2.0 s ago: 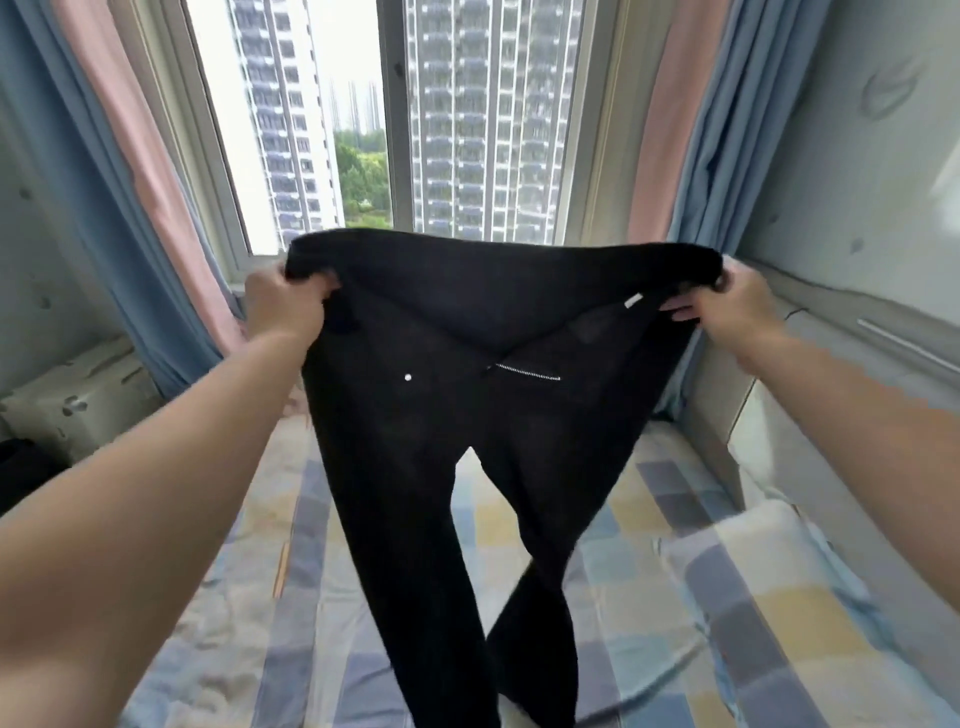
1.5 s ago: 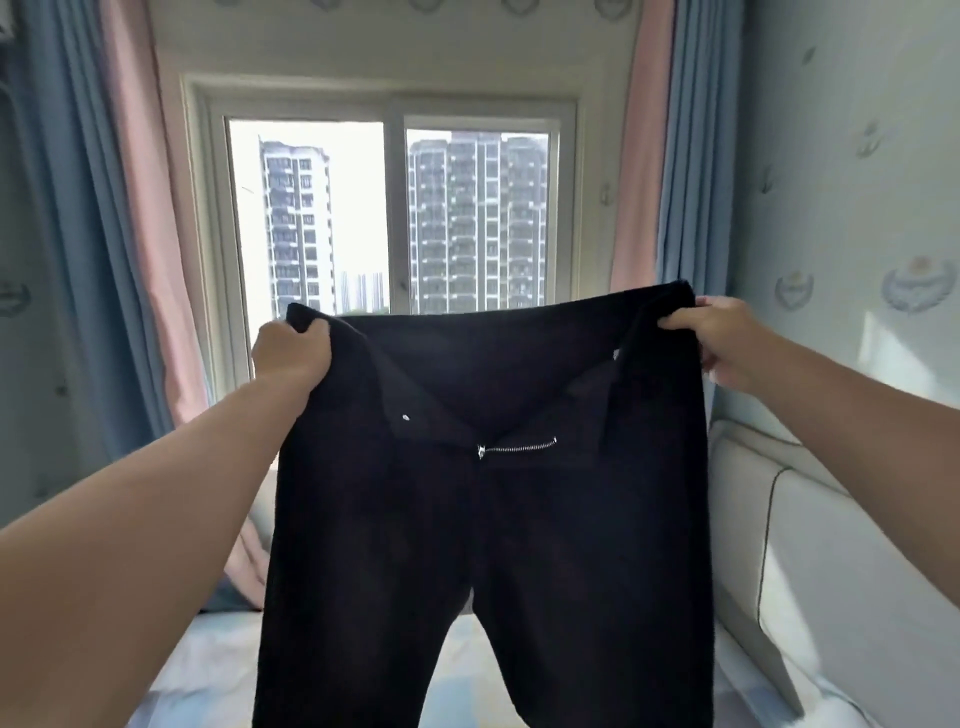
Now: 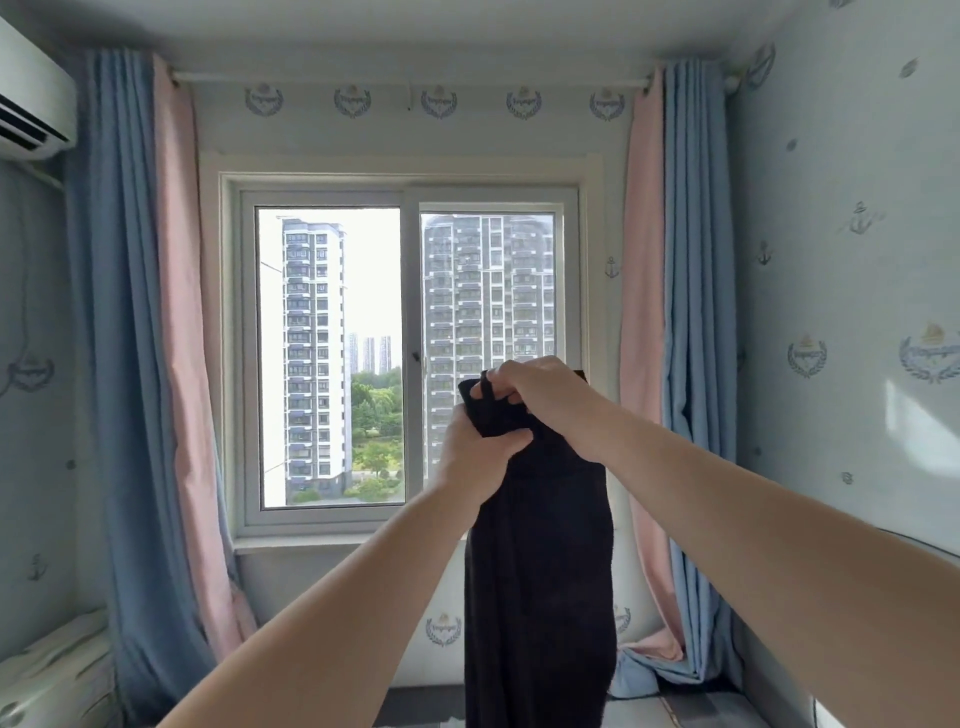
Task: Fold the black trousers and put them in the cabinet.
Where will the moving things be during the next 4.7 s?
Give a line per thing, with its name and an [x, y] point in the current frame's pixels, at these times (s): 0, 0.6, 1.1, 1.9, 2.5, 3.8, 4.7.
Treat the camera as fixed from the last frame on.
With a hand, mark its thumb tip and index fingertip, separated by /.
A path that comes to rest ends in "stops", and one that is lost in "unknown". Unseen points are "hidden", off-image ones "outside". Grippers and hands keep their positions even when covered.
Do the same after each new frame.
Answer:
black trousers: [540, 578] [437, 572] [297, 541] outside outside outside outside
left hand: [529, 434]/[505, 407] [345, 399]/[351, 389] [146, 324]/[139, 305] outside outside outside unknown
right hand: [488, 377]/[479, 403] [445, 459]/[445, 480] [289, 369]/[314, 362] [42, 435]/[109, 403] outside outside outside

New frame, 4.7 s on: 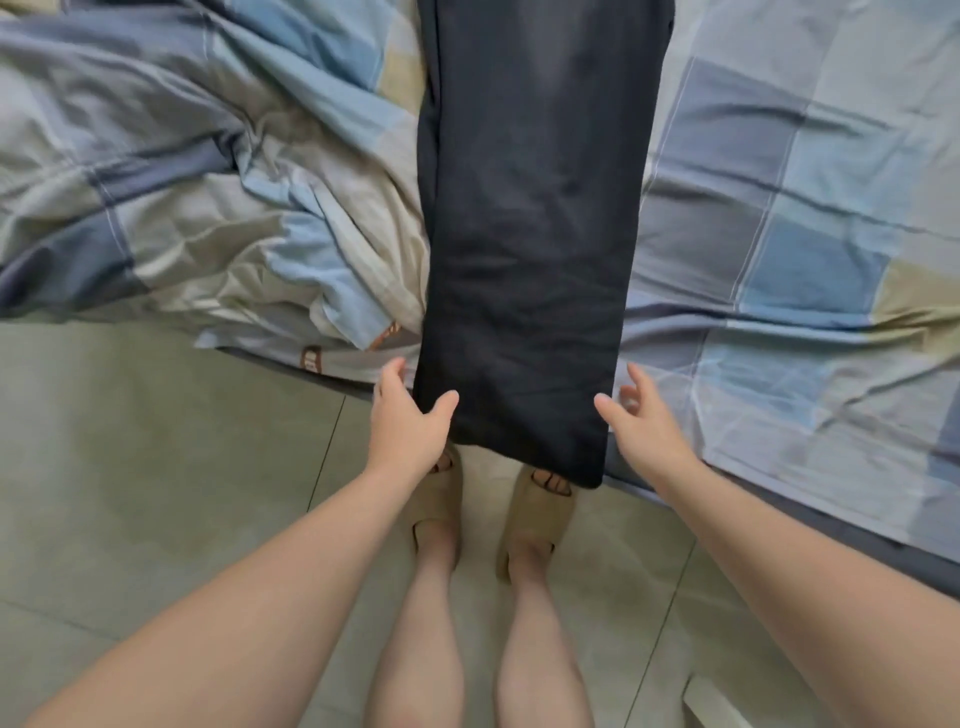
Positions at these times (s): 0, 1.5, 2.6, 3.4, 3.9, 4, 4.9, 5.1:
black trousers: [533, 210] [540, 226] [330, 700] [314, 543] [433, 172] [451, 170] [492, 105] [492, 105]
left hand: [453, 393]/[409, 363] outside/[281, 713] outside unknown
right hand: [596, 393]/[631, 364] outside outside unknown

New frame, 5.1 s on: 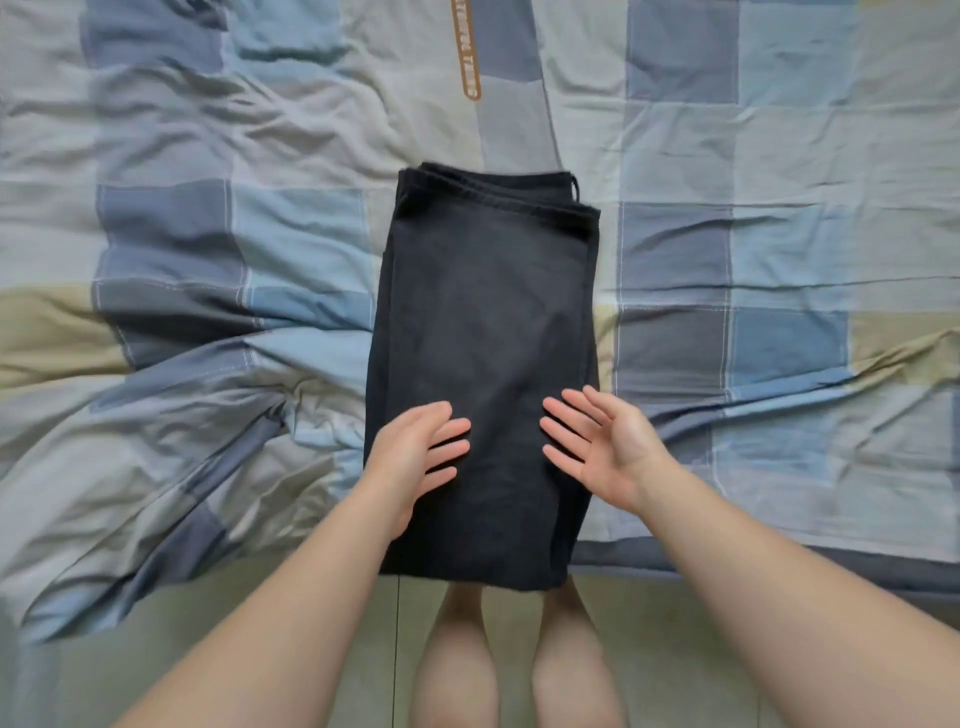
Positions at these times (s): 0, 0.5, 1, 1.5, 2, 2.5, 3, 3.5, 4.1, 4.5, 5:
black trousers: [483, 375] [481, 378] [477, 409] [488, 510] [497, 497] [521, 366] [509, 344] [509, 344] [516, 362] [521, 495] outside
left hand: [446, 408]/[453, 407] [408, 556]/[373, 567] [414, 555]/[407, 560] [414, 702]/[405, 714] [385, 595]/[384, 575] [430, 267]/[427, 275] [501, 332]/[484, 264] [489, 341]/[432, 266] [452, 323]/[414, 328] [452, 438]/[420, 440] [451, 682]/[405, 642]
right hand: [578, 395]/[555, 394] [541, 559]/[576, 552] [532, 578]/[543, 575] outside/[572, 725] [652, 584]/[644, 579] [626, 321]/[627, 311] [534, 344]/[548, 296] [565, 349]/[604, 290] [574, 353]/[569, 367] [597, 475]/[589, 499] outside

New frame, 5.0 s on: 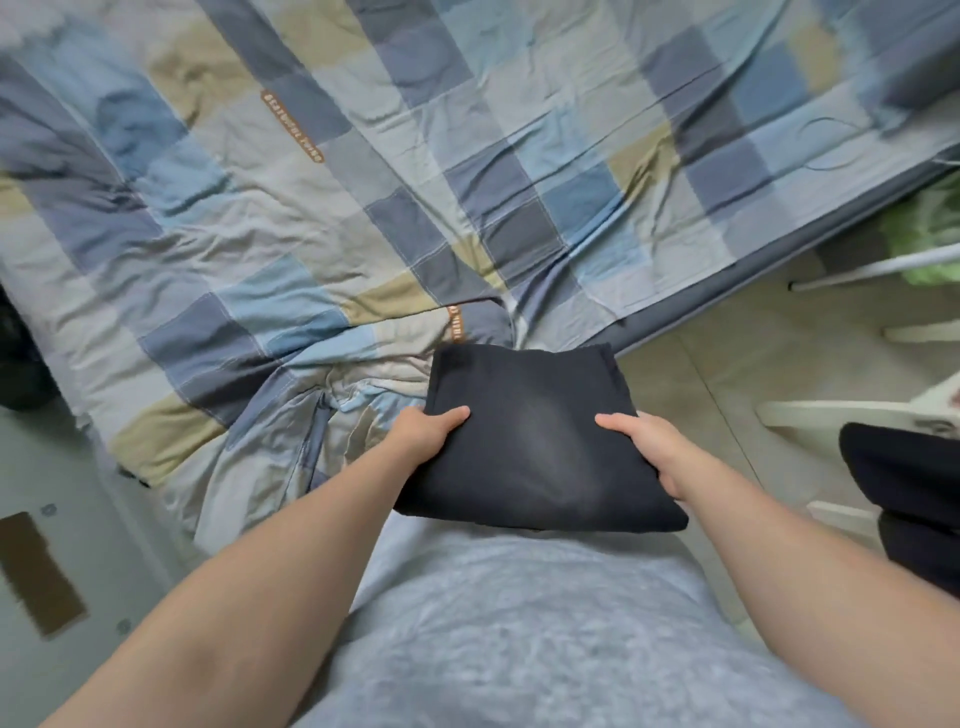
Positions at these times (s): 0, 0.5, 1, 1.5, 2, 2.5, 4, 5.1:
black trousers: [535, 438] [810, 470] outside outside outside outside outside outside
left hand: [469, 408]/[449, 423] [759, 393]/[728, 374] outside outside outside outside outside outside
right hand: [593, 421]/[594, 423] [879, 537]/[897, 494] outside outside outside outside outside outside

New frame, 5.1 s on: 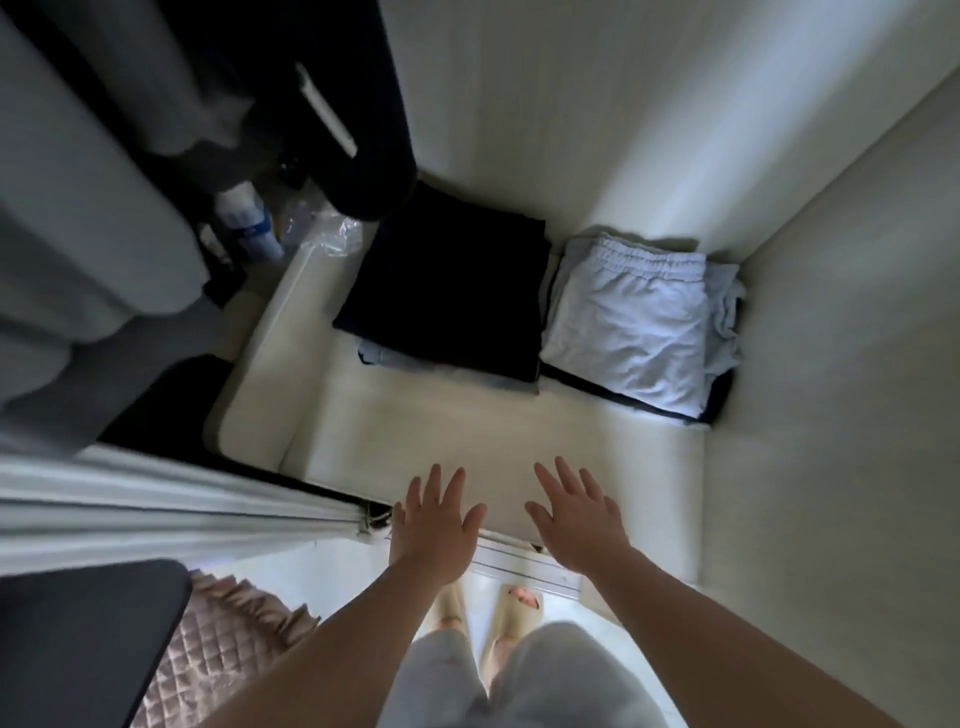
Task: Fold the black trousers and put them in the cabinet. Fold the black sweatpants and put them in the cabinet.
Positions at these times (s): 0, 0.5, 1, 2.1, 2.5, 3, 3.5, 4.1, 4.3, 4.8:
left hand: [476, 502]/[457, 466] [486, 606]/[451, 534] outside outside unknown
right hand: [528, 500]/[537, 461] [553, 625]/[545, 553] outside outside outside unknown

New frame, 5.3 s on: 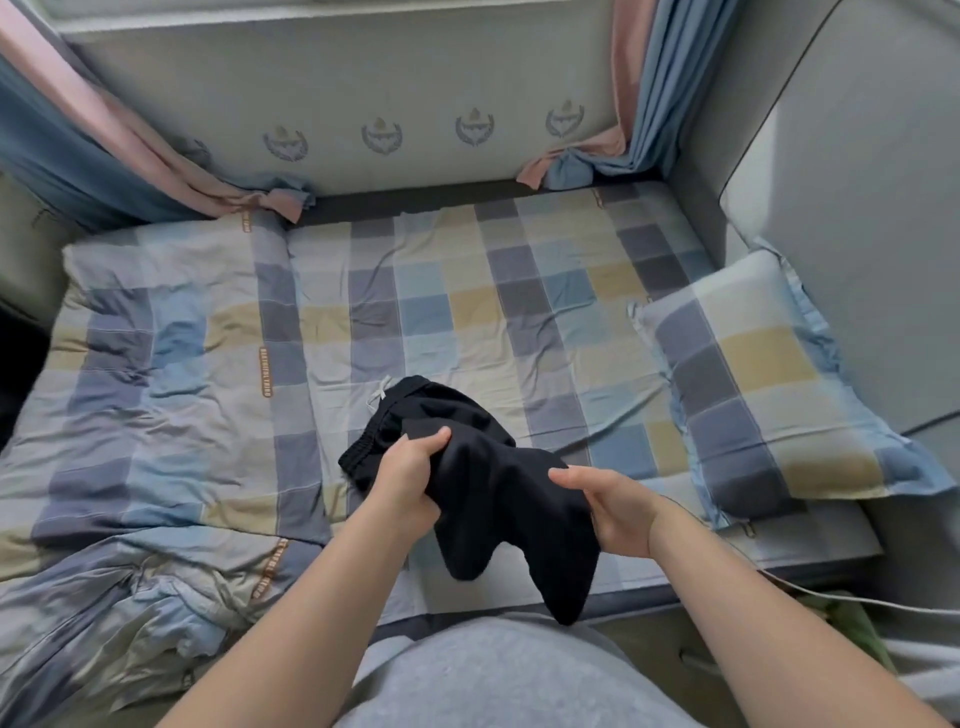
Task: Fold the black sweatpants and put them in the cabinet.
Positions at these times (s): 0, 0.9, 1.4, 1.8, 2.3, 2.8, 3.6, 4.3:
black sweatpants: [483, 488] [590, 499] [537, 456] [516, 429] [548, 428] [579, 469] [523, 447] [569, 441]
left hand: [453, 432]/[455, 429] [629, 506]/[639, 473] [530, 394]/[528, 407] [512, 335]/[525, 358] [508, 271]/[530, 290] [595, 497]/[591, 470] [545, 324]/[546, 327] [510, 427]/[515, 414]
right hand: [538, 473]/[515, 476] [671, 421]/[659, 421] [694, 342]/[679, 333] [545, 462]/[561, 402] [567, 426]/[561, 425] [616, 335]/[590, 355] [531, 444]/[537, 430] [649, 352]/[619, 344]

